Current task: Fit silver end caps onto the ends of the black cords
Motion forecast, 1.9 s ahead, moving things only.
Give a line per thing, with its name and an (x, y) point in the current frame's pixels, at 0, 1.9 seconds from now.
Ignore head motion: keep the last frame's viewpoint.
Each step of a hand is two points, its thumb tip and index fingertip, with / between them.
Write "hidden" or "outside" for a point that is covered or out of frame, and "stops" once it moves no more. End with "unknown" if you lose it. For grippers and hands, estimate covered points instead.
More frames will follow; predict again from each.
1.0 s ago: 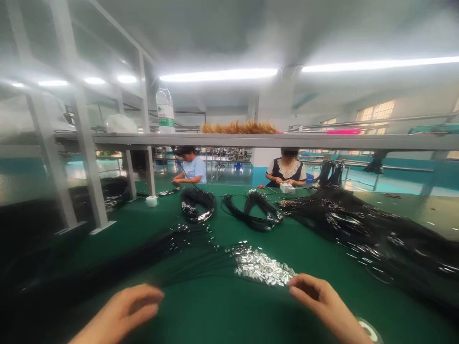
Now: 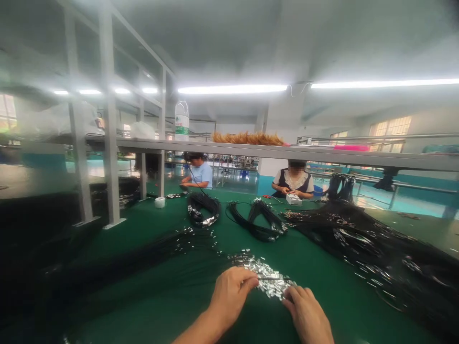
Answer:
left hand: (255, 277)/(262, 285) (260, 319)/(269, 299)
right hand: (286, 297)/(285, 302) (282, 296)/(275, 294)

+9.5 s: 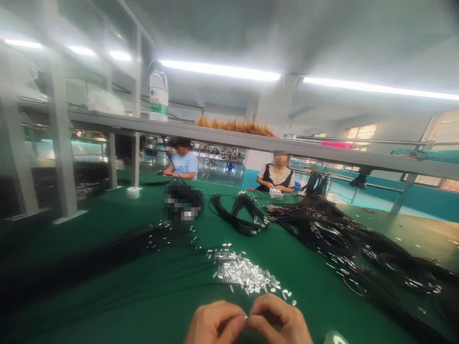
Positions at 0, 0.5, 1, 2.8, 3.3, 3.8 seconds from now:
silver end cap: hidden hidden hidden (257, 306) (250, 317) (243, 317)

